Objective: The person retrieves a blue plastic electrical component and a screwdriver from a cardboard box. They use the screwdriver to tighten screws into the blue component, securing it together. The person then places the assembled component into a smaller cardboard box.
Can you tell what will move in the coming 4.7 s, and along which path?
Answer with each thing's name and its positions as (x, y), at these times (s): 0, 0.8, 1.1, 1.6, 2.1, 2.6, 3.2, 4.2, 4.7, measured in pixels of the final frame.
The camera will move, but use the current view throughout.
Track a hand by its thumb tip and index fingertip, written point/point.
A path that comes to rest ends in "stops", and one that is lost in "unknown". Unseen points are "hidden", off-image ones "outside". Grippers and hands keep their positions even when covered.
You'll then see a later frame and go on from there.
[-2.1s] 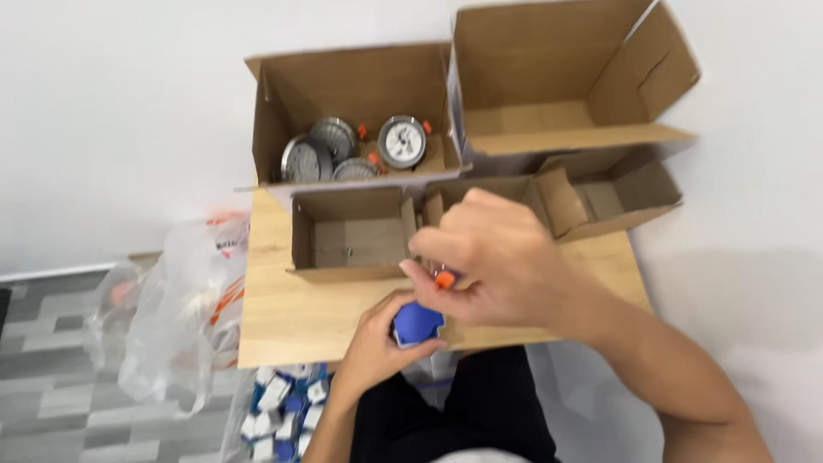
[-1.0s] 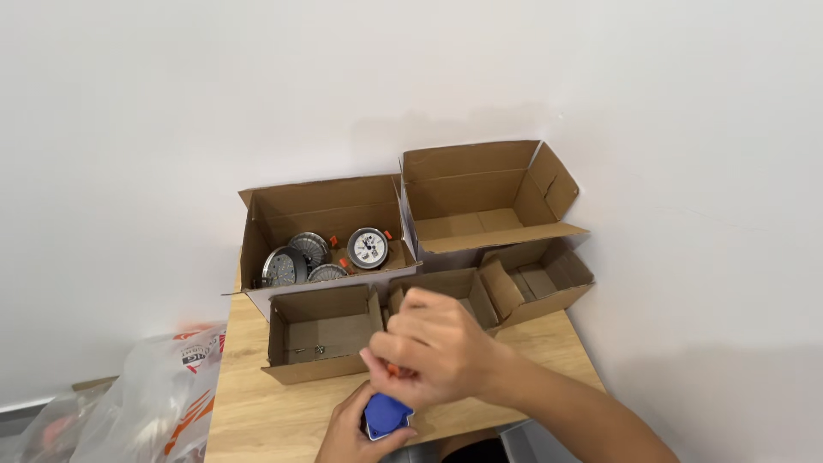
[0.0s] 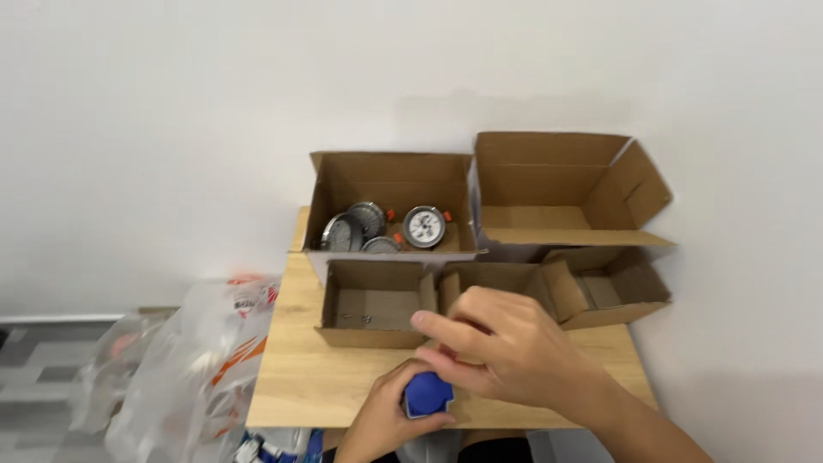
blue and white electrical socket: (427, 395) (427, 392) (416, 401) (426, 392) (414, 405) (425, 394) (415, 403) (434, 384) (437, 385)
orange-handled screwdriver: (464, 352) (465, 341) (455, 346) (462, 348) (461, 346) (461, 344) (471, 344) outside (528, 361)
left hand: (454, 412)/(442, 363) (450, 412)/(440, 365) (448, 409)/(443, 365) (453, 412)/(441, 364) (444, 412)/(429, 377) (452, 413)/(438, 369) (445, 411)/(432, 377) (452, 386)/(434, 346) (452, 385)/(434, 348)
right hand: (421, 347)/(419, 322) (451, 359)/(434, 319) (409, 336)/(421, 308) (482, 347)/(427, 336) (410, 330)/(426, 322) (470, 341)/(426, 325) (436, 326)/(451, 336) (693, 443)/(682, 419) (557, 341)/(523, 368)

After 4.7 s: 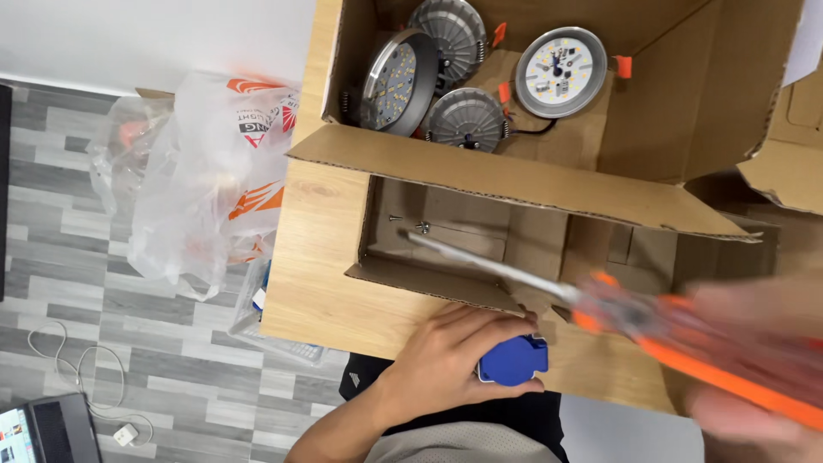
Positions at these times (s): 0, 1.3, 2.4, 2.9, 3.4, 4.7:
orange-handled screwdriver: (630, 315) (512, 341) (603, 427) (600, 414) (601, 422) outside
small metal screw: hidden (364, 329) (445, 426) (434, 387) (435, 390) outside
left hand: (542, 387)/(527, 328) (539, 423)/(528, 351) (449, 441)/(448, 410) (432, 395)/(443, 378) (431, 395)/(444, 380) outside
right hand: (696, 314)/(616, 314) (529, 349)/(575, 341) outside/(685, 457) (648, 454)/(673, 437) (648, 461)/(686, 451) outside

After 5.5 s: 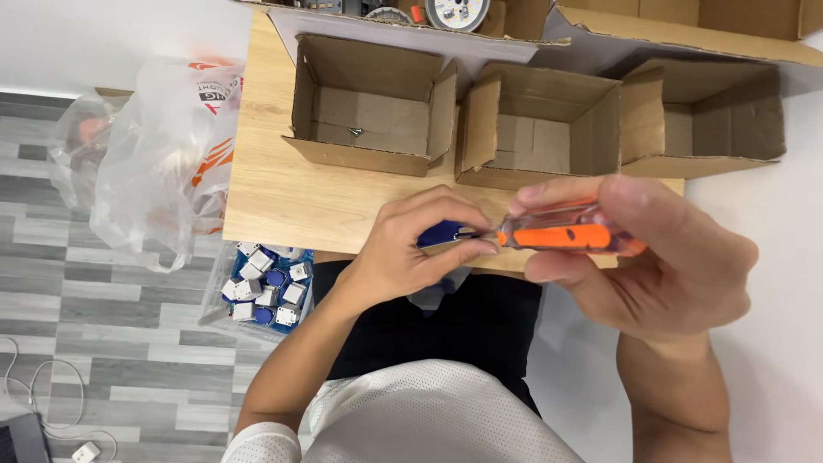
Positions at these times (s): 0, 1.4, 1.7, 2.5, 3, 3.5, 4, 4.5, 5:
orange-handled screwdriver: (540, 234) (545, 228) (562, 218) (544, 236) (542, 221) (543, 232) (534, 223) (540, 225) (554, 226)
left hand: (494, 251)/(488, 227) (488, 239)/(484, 230) (481, 231)/(492, 229) (477, 233)/(484, 232) (471, 230)/(490, 228) (485, 238)/(482, 233) (460, 225)/(489, 227) (470, 232)/(490, 220) (472, 230)/(472, 200)
right hand: (535, 259)/(614, 189) (483, 245)/(547, 189) (569, 246)/(553, 232) (486, 244)/(539, 182) (541, 240)/(566, 180) (472, 268)/(529, 182) (557, 225)/(533, 185) (471, 255)/(514, 177) (549, 236)/(522, 200)

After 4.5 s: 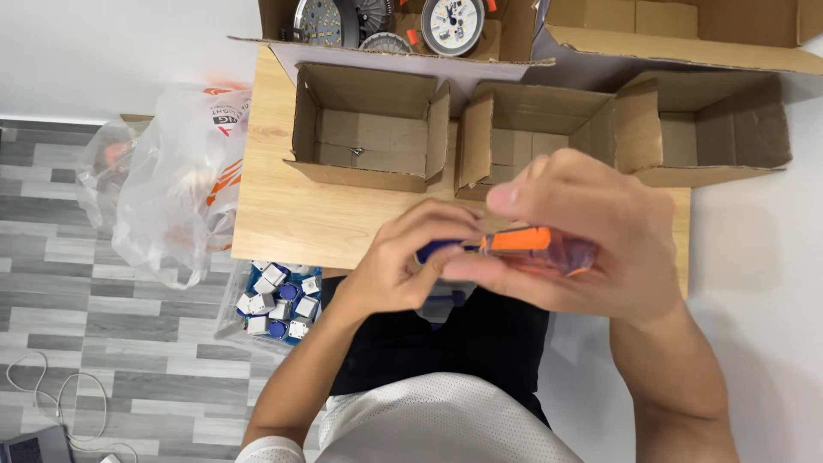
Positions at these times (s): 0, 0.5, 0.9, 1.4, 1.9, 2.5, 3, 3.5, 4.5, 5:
blue and white electrical socket: (437, 250) (445, 245) (443, 232) (443, 226) (443, 229) (439, 227) (428, 228) stops
orange-handled screwdriver: (521, 244) (532, 246) (486, 208) (564, 334) (459, 128) (462, 110) (599, 214) (547, 302) (551, 392) (541, 399)
small metal screw: hidden hidden hidden hidden hidden (347, 114) (387, 211) (386, 292) (398, 362) (406, 364)
left hand: (460, 250)/(479, 237) (466, 245)/(466, 217) (462, 233)/(457, 206) (455, 208)/(450, 187) (456, 209)/(449, 191) (457, 214)/(447, 191) (380, 249)/(365, 218) (383, 301)/(384, 287) (394, 365)/(393, 363) (406, 366)/(402, 359)
right hand: (456, 273)/(492, 199) (530, 254)/(498, 221) (468, 240)/(481, 205) (646, 230)/(648, 204) (500, 141)/(488, 120) (486, 133)/(491, 112) (660, 229)/(658, 188) (591, 318)/(643, 303) (584, 411)/(634, 395) (569, 407)/(612, 374)

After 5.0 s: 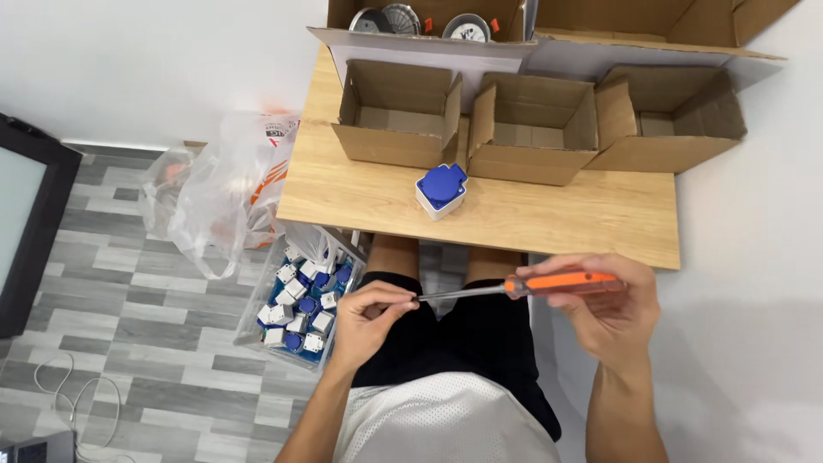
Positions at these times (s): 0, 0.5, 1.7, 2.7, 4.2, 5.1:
orange-handled screwdriver: (527, 286) (442, 273) (400, 118) (417, 98) (415, 79) (415, 82)
left hand: (415, 302)/(412, 294) (445, 306)/(429, 238) (419, 145)/(395, 79) (460, 131)/(411, 83) (427, 112)/(402, 99) (425, 114)/(409, 99)
right hand: (551, 292)/(583, 253) (423, 296)/(439, 242) (428, 206)/(428, 170) (446, 195)/(439, 170) (430, 210)/(440, 182) (434, 210)/(440, 180)

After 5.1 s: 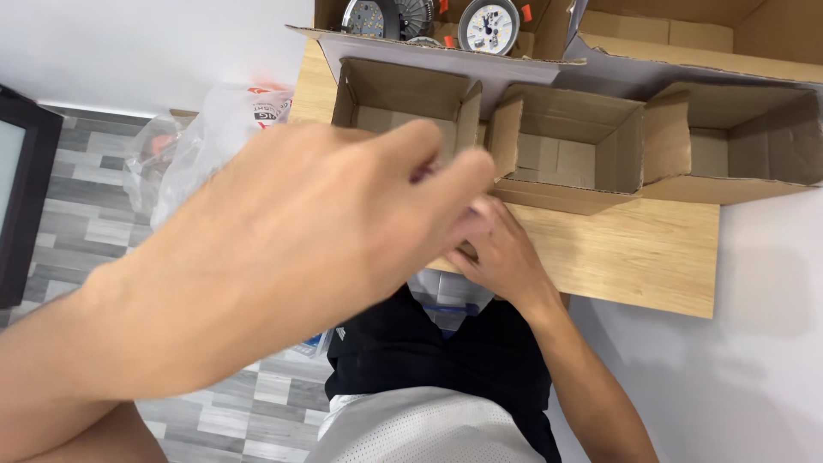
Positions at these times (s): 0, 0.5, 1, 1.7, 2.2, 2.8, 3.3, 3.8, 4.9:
blue and white electrical socket: hidden hidden (458, 227) (458, 212) (458, 215) (457, 218) (454, 220) (456, 222) (475, 218)
orange-handled screwdriver: (427, 172) hidden hidden (437, 205) (454, 204) (428, 158) (429, 219) (449, 228) (454, 223)
left hand: (439, 215)/(418, 196) (376, 219)/(432, 258) (460, 185)/(399, 174) (482, 245)/(461, 145) (385, 219)/(416, 253) (419, 220)/(398, 207) (440, 239)/(451, 213) (449, 225)/(459, 180) (439, 216)/(474, 178)

